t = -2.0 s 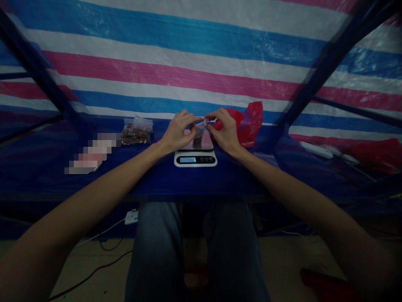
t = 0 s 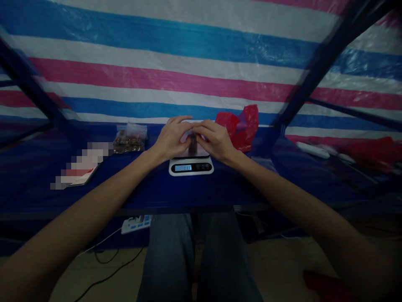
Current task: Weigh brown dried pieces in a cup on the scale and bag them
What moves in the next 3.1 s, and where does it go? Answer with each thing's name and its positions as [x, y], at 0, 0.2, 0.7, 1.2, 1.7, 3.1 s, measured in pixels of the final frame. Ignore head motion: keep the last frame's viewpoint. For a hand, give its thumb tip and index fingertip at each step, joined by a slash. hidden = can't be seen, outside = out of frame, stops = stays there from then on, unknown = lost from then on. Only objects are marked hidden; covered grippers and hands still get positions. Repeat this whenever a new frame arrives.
small clear zip bag of brown dried pieces: [193, 140] [191, 143] [192, 145] [194, 139] [192, 137] [194, 126]
left hand: [188, 138]/[199, 127] [183, 135]/[197, 123] [192, 139]/[201, 129] [187, 135]/[191, 127] [183, 134]/[185, 131] [194, 134]/[194, 130]
right hand: [196, 137]/[189, 137] [197, 139]/[190, 140] [195, 142]/[184, 140] [199, 132]/[193, 127] [190, 141]/[193, 135] [204, 127]/[187, 114]

